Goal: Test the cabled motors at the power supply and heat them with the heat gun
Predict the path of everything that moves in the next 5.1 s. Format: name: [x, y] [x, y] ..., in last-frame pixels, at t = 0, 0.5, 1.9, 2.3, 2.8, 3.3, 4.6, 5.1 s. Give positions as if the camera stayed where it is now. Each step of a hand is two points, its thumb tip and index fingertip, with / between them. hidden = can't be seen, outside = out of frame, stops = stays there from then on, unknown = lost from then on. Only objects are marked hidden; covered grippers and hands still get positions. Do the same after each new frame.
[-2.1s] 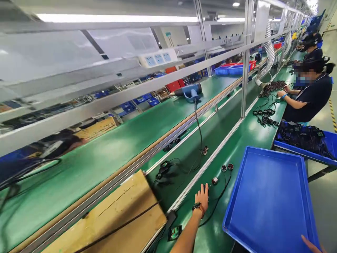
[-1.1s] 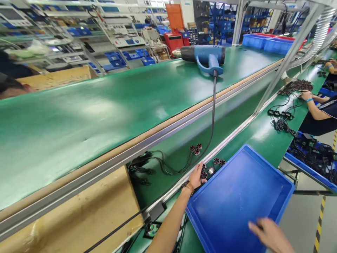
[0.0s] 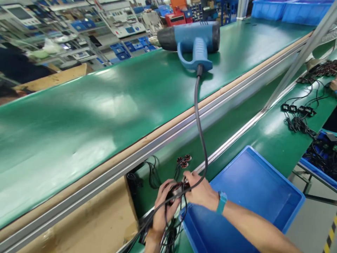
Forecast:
black cable harness with motors and circuit board: [175, 207] [241, 202] [217, 208] [215, 210] [208, 212] stops
black cable harness with motors and circuit board: [155, 177] [155, 177] [155, 177] [155, 177] [128, 201] [129, 234] outside outside
left hand: [179, 195]/[177, 184] [245, 194]/[246, 177] [198, 249]/[193, 222] [194, 242]/[194, 229] [181, 244]/[181, 226] [138, 208]/[157, 199] outside outside
right hand: [190, 191]/[185, 178] [250, 198]/[242, 180] [217, 233]/[217, 212] [171, 197]/[168, 184] [148, 194]/[153, 185] [158, 244]/[159, 238] outside [272, 198]/[269, 187]

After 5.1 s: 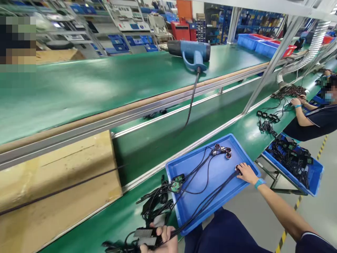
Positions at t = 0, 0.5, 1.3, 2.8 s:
blue plastic tray: [211, 181] [210, 179] [197, 180] [195, 184]
black cable harness with motors and circuit board: [192, 218] [193, 214] hidden [185, 231]
left hand: [140, 248]/[152, 227] [148, 231]/[157, 227] unknown
right hand: [238, 177]/[237, 169] [246, 160]/[245, 157] [238, 164]/[233, 161] [232, 169]/[228, 164]

